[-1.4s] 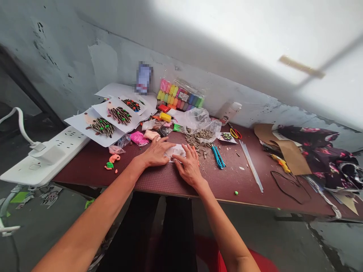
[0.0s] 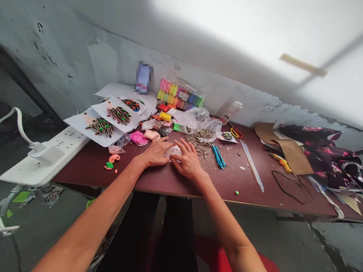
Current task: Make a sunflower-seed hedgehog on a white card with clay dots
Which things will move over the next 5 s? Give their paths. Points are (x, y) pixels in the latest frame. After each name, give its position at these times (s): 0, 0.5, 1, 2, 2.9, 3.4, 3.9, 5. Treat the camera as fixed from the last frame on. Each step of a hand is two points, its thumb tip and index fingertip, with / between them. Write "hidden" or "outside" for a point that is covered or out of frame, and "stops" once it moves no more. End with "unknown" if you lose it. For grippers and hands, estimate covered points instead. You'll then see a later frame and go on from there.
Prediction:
right hand: (172, 159)/(169, 159) (175, 161)/(170, 159) (173, 160)/(169, 158) (176, 157)/(173, 155) (177, 161)/(173, 157) (183, 157)/(180, 151) (180, 161)/(178, 159) (179, 162)/(176, 160)

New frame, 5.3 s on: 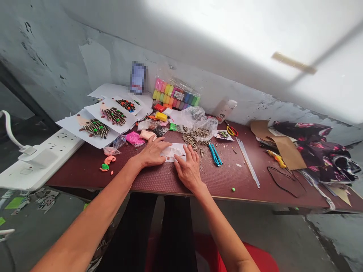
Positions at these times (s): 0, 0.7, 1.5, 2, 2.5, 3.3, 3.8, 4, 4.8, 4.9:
right hand: (176, 161)/(173, 157) (180, 157)/(178, 153) (180, 159)/(177, 156) (180, 158)/(177, 155) (178, 159)/(175, 157) (190, 158)/(180, 153) (192, 158)/(182, 152) (188, 155)/(179, 149) (188, 162)/(179, 155) (190, 163)/(180, 154)

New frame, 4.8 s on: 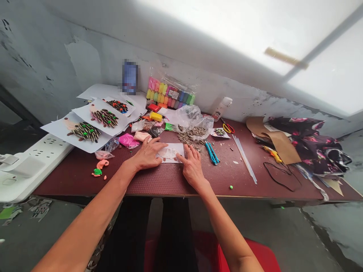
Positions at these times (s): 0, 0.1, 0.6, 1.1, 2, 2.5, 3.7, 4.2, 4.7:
right hand: (185, 162)/(175, 155) (187, 163)/(177, 154) (183, 162)/(174, 156) (186, 161)/(176, 154) (183, 157)/(173, 150) (184, 153)/(175, 146) (174, 155)/(167, 149) stops

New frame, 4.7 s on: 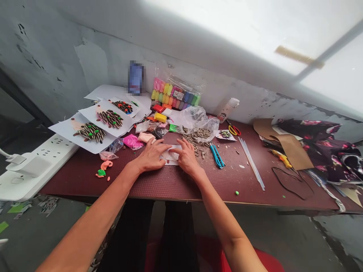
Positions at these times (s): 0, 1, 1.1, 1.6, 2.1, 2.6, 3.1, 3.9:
right hand: (179, 155)/(168, 150) (179, 159)/(170, 154) (179, 159)/(170, 155) (177, 155)/(169, 151) (181, 161)/(172, 154) (179, 164)/(171, 157) (180, 166)/(171, 159) (182, 159)/(174, 153)

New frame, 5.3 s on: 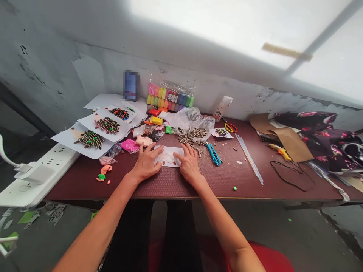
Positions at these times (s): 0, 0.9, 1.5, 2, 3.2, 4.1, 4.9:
right hand: (179, 160)/(173, 154) (181, 157)/(173, 152) (175, 158)/(169, 152) (174, 157)/(166, 153) (176, 160)/(167, 153) (174, 165)/(162, 160) (175, 166)/(167, 160)

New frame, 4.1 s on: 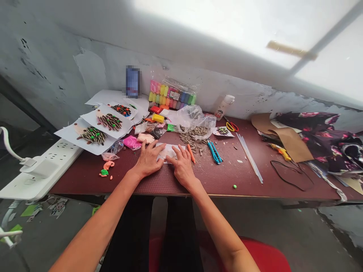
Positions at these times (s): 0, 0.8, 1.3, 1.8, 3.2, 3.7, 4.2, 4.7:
right hand: (175, 162)/(164, 157) (176, 164)/(168, 158) (175, 162)/(164, 158) (176, 160)/(164, 156) (180, 164)/(170, 161) (181, 162)/(173, 158) (183, 160)/(175, 154) (187, 165)/(176, 158)

